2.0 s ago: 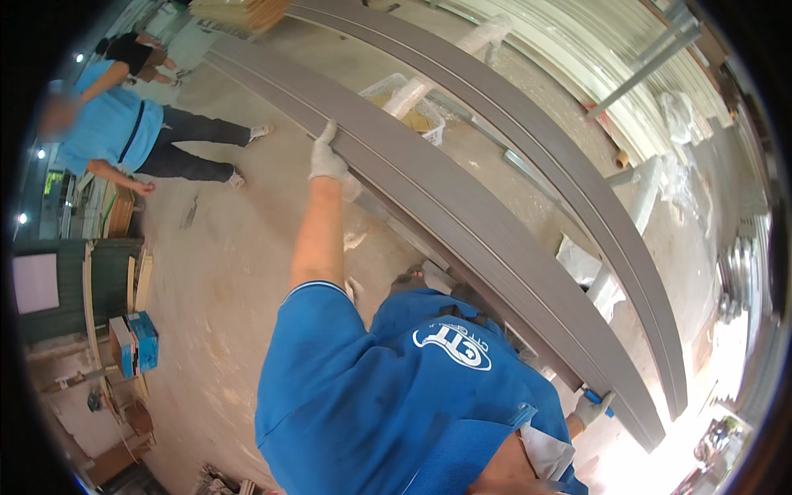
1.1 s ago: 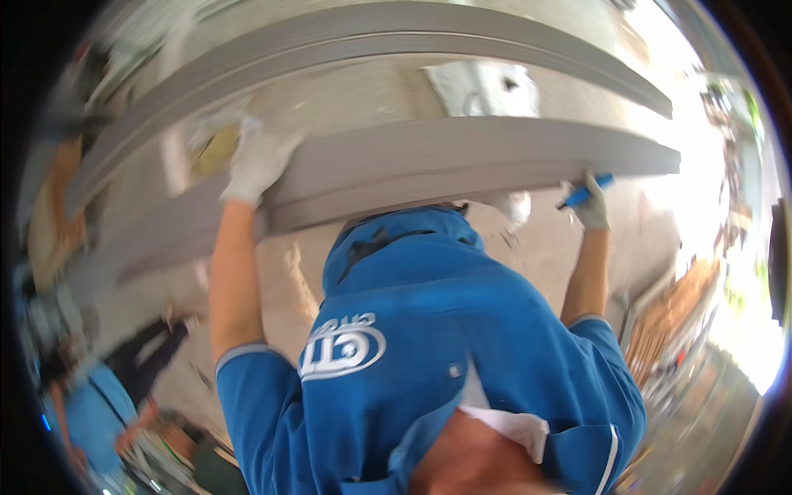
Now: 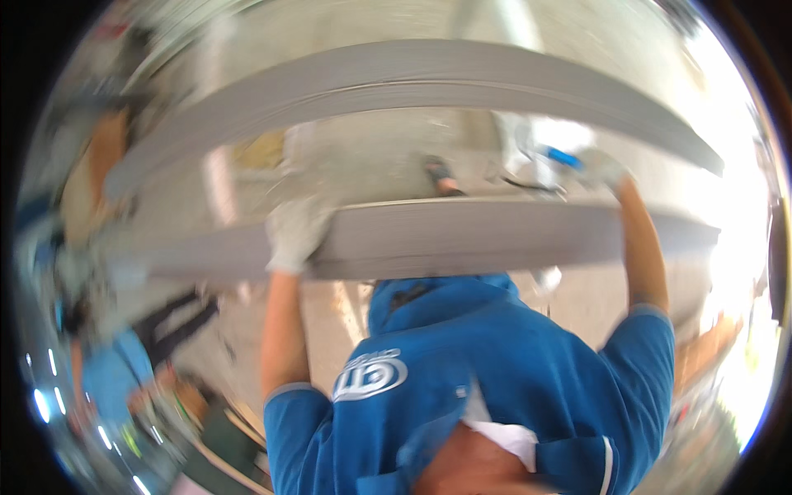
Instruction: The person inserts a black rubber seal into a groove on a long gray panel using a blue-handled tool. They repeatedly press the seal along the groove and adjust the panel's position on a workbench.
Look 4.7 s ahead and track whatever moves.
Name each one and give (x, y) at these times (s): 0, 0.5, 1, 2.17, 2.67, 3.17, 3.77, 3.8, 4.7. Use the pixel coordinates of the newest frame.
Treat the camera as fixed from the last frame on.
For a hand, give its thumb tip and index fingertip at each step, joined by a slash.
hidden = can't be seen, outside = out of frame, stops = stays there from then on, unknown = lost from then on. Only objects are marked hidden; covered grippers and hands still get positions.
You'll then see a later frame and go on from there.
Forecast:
long gray grooved panel: (433, 238) (403, 222) (216, 187) stops
black rubber seal strip: (532, 187) (532, 187) (584, 181) (365, 371) (268, 414) (173, 375) (135, 316) (134, 316) (113, 282)
blue-handled cutter tool: (563, 157) (578, 158) (425, 136) (723, 109) (329, 213) (183, 338) (157, 285) (157, 285) (131, 263)
left hand: (335, 203)/(320, 201) (351, 185)/(335, 201) (303, 167)/(291, 170) (279, 382)/(275, 364) (233, 386)/(230, 380) (192, 367)/(185, 359) (137, 321)/(137, 314) (133, 320)/(134, 313) (112, 256)/(114, 250)
right hand: (570, 180)/(568, 172) (579, 184)/(572, 165) (444, 148)/(448, 143) (684, 98)/(677, 76) (318, 232)/(305, 194) (190, 344)/(182, 337) (163, 293)/(158, 286) (164, 293)/(158, 287) (132, 263)/(127, 257)

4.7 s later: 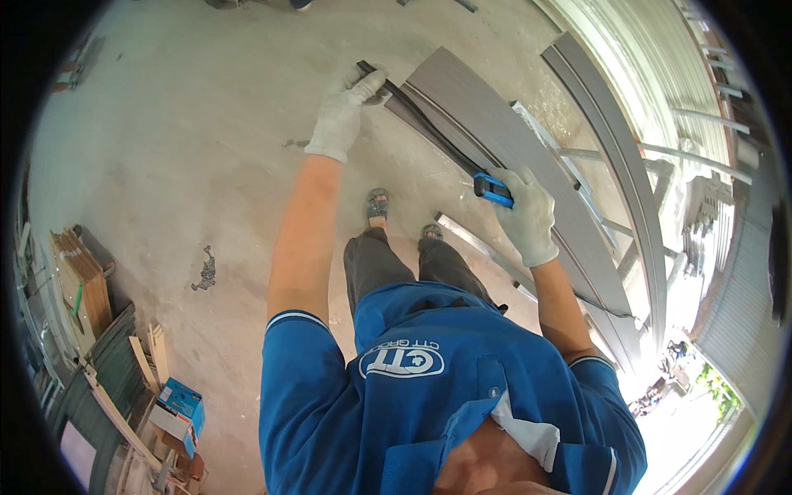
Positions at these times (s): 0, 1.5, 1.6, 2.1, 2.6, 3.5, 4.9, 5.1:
long gray grooved panel: (582, 241) (582, 241) (582, 241) (582, 241) (572, 257) (575, 265) (601, 286) (601, 286)
black rubber seal strip: (551, 235) (534, 190) (537, 201) (550, 259) (543, 250) (543, 250) (567, 264) (562, 261)
blue-handled cutter tool: (494, 191) (425, 96) (433, 108) (550, 202) (480, 163) (460, 149) (538, 282) (551, 284)
left hand: (381, 73)/(384, 70) (388, 83)/(395, 76) (385, 85)/(391, 79) (364, 71)/(364, 73) (476, 100)/(462, 77) (480, 98)/(467, 90) (439, 111)/(494, 77) (433, 110)/(491, 76)
right hand: (496, 194)/(495, 173) (427, 106)/(431, 71) (431, 115)/(441, 83) (539, 207)/(557, 192) (480, 184)/(488, 159) (459, 168)/(468, 145) (561, 271)/(540, 268) (562, 264)/(551, 269)

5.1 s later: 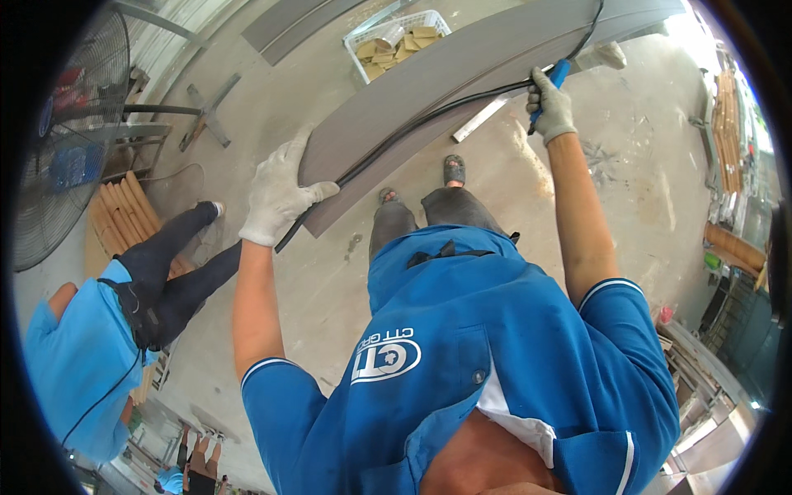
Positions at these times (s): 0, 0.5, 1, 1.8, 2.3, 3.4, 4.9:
black rubber seal strip: (526, 83) (538, 80) (557, 87) (524, 47) (533, 49) outside outside
blue-handled cutter tool: (551, 87) (574, 60) (586, 76) (555, 50) (561, 65) (546, 64) outside
left hand: (340, 194)/(306, 126) (347, 218)/(312, 144) (353, 220)/(353, 168) (479, 58)/(495, 32) (335, 195)/(336, 140) (500, 59)/(514, 31) (502, 60)/(512, 31)
right hand: (532, 67)/(534, 79) (549, 58)/(555, 65) (567, 68)/(568, 73) (534, 39)/(547, 39) (545, 47)/(559, 47) (541, 23)/(539, 37) outside

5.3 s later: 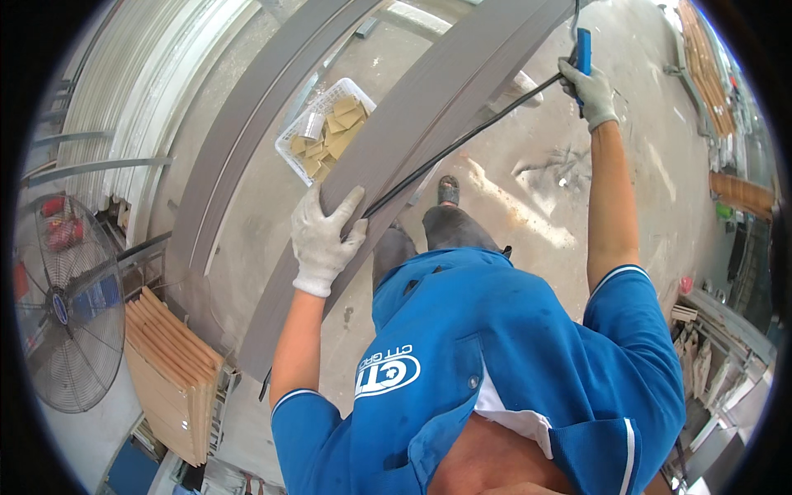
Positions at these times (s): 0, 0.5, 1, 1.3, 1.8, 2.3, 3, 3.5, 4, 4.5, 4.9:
black rubber seal strip: (532, 93) (500, 54) (496, 62) (491, 66) (497, 56) (512, 41) (481, 65) (492, 52) (505, 40) (513, 27) (527, 17)
blue-handled cutter tool: (583, 62) (539, 25) hidden hidden hidden hidden hidden hidden hidden (543, 18) (573, 4)
left hand: (359, 223)/(358, 190) (354, 230)/(354, 197) (354, 231)/(353, 199) (359, 223)/(359, 190) (396, 167)/(402, 133) (459, 89)/(465, 62) (352, 238)/(328, 193) (376, 190)/(378, 152) (458, 84)/(465, 56) (485, 52)/(486, 26) (481, 55)/(481, 28)
right hand: (557, 60)/(560, 65) (523, 23)/(531, 26) (528, 20)/(532, 22) (530, 23)/(534, 25) (527, 23)/(534, 27) (525, 25)/(529, 26) (529, 16)/(533, 18) (526, 17)/(530, 19) (521, 21)/(528, 22) (522, 15)/(522, 19) outside

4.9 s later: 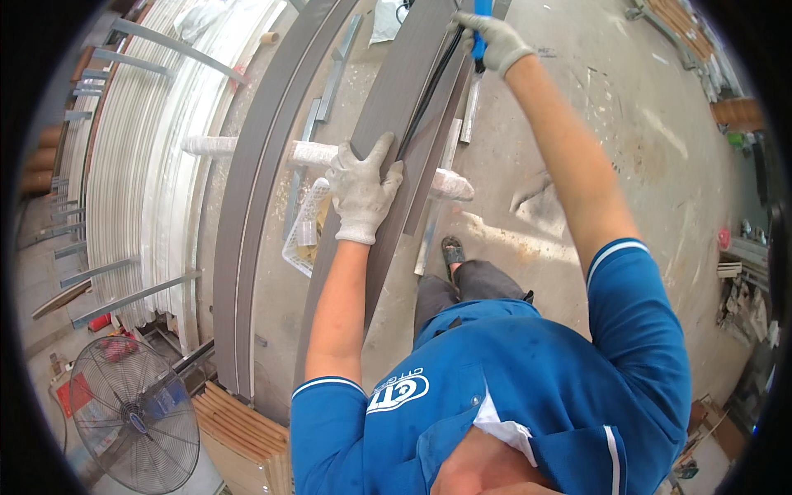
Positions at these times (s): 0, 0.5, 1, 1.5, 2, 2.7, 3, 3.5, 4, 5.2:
black rubber seal strip: (433, 84) (454, 65) (443, 62) (448, 57) (439, 74) (446, 65) (444, 62) (447, 53) (451, 48) (455, 26)
blue-handled cutter tool: (481, 27) outside outside hidden hidden hidden hidden hidden (508, 7) hidden
left hand: (397, 166)/(386, 135) (389, 187)/(381, 154) (390, 198)/(382, 166) (417, 117)/(411, 93) (406, 183)/(374, 152) (417, 123)/(407, 91) (422, 119)/(409, 85) (425, 101)/(414, 70) (423, 100)/(413, 66) (452, 30)/(441, 7)
right hand: (454, 15)/(454, 19) outside outside outside outside outside outside outside outside outside

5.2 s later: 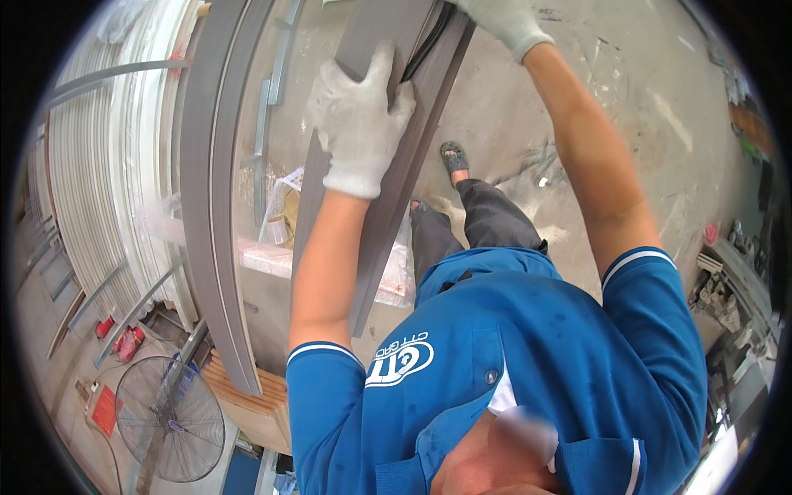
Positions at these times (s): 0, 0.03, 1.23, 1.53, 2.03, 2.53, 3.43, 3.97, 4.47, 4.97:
black rubber seal strip: (408, 74) (412, 63) outside outside (437, 18) outside outside outside outside outside
left hand: (401, 90)/(385, 49) (407, 74)/(392, 34) (405, 74)/(389, 31) (404, 82)/(389, 40) (411, 74)/(396, 34) (441, 5)/outside outside outside outside outside

